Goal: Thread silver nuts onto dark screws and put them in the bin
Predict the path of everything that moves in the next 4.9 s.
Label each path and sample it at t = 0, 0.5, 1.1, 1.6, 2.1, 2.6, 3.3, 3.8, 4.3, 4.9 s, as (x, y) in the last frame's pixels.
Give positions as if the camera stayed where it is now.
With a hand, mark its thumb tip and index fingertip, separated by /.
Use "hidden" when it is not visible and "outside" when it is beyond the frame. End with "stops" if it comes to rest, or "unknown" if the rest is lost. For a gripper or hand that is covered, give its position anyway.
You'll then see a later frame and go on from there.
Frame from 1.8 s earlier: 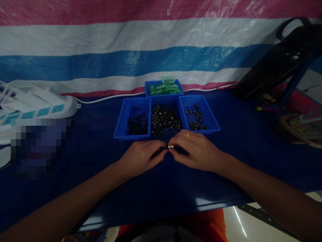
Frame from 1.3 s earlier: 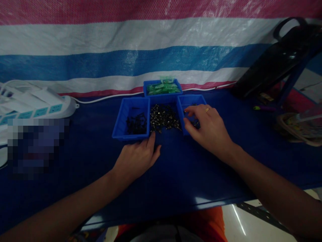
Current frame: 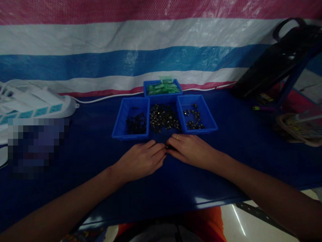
left hand: (164, 158)/(164, 153) (160, 151)/(160, 149) (161, 152)/(160, 153) (161, 151)/(157, 153) (163, 152)/(162, 147) (163, 152)/(164, 147) (161, 151)/(165, 146) (163, 153)/(163, 148) stops
right hand: (169, 151)/(171, 149) (168, 151)/(169, 149) (169, 151)/(169, 151) (168, 151)/(169, 150) (167, 150)/(170, 151) (167, 150)/(171, 152) (168, 147)/(171, 152) (168, 149)/(172, 156) (169, 149)/(170, 152) (171, 147)/(169, 148)

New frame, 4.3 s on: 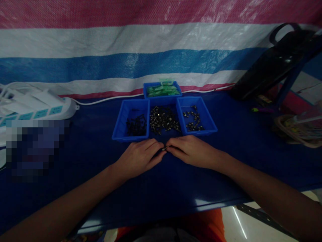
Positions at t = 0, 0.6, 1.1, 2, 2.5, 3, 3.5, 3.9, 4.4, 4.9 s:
left hand: (163, 154)/(162, 150) (164, 156)/(163, 148) (163, 153)/(162, 150) (162, 152)/(156, 152) (160, 152)/(159, 151) (161, 152)/(162, 150) (164, 150)/(165, 151) (163, 147)/(164, 153) (165, 151)/(165, 149) (163, 150)/(165, 149)
right hand: (169, 150)/(170, 153) (171, 149)/(169, 150) (169, 150)/(172, 153) (169, 149)/(165, 142) (168, 153)/(166, 148) (169, 152)/(170, 152) (169, 152)/(169, 150) stops

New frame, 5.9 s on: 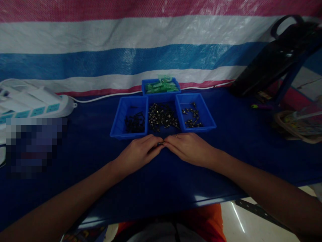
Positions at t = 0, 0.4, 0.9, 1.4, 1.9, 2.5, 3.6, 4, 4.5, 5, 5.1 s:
left hand: (162, 148)/(163, 144) (161, 149)/(164, 143) (161, 150)/(165, 145) (161, 150)/(165, 146) (161, 150)/(164, 145) (165, 154)/(163, 149) (162, 151)/(159, 151) (162, 150)/(161, 147) (163, 152)/(162, 148) (161, 151)/(160, 149) (161, 151)/(160, 150)
right hand: (166, 146)/(168, 148) (168, 146)/(171, 152) (168, 147)/(169, 154) (168, 150)/(169, 154) (169, 150)/(171, 154) (168, 150)/(170, 153) (168, 150)/(168, 149) (169, 148)/(171, 149) stops

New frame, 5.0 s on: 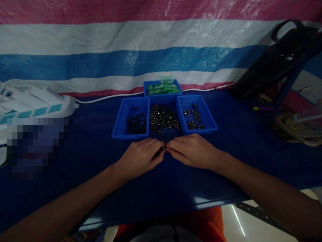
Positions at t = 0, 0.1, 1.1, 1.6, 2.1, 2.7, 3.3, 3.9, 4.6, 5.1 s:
left hand: (163, 152)/(161, 151) (163, 153)/(161, 152) (164, 153)/(162, 149) (160, 149)/(159, 138) (160, 147)/(161, 135) (160, 151)/(156, 151) (152, 148)/(155, 135) (148, 149)/(155, 145) (160, 154)/(161, 150) (161, 154)/(161, 151)
right hand: (171, 151)/(172, 152) (171, 152)/(173, 153) (174, 149)/(176, 150) (186, 123)/(187, 119) (170, 152)/(171, 152) (170, 151)/(168, 147) (171, 152)/(168, 147) (171, 152)/(167, 147) (168, 155)/(170, 152) (167, 151)/(169, 153)

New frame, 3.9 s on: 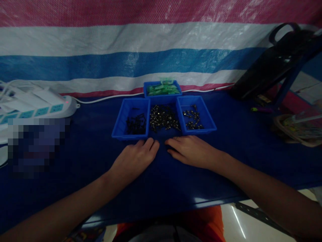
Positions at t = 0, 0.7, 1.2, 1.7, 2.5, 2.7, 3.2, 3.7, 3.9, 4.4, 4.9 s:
left hand: (148, 149)/(155, 145) (160, 154)/(161, 150) (160, 153)/(161, 150) (159, 153)/(160, 151) (160, 150)/(157, 151) (160, 149)/(156, 151) (163, 152)/(163, 147) (163, 152)/(161, 151) (163, 151)/(160, 151) (162, 151)/(164, 146) (163, 151)/(164, 146)
right hand: (170, 152)/(167, 147) (167, 154)/(169, 152) (167, 151)/(169, 152) (167, 152)/(169, 154) (168, 148)/(170, 148) (168, 148)/(171, 148) (169, 148)/(172, 150) (169, 151)/(172, 151) (168, 152)/(172, 151) (168, 149)/(172, 151) (169, 149)/(171, 153)

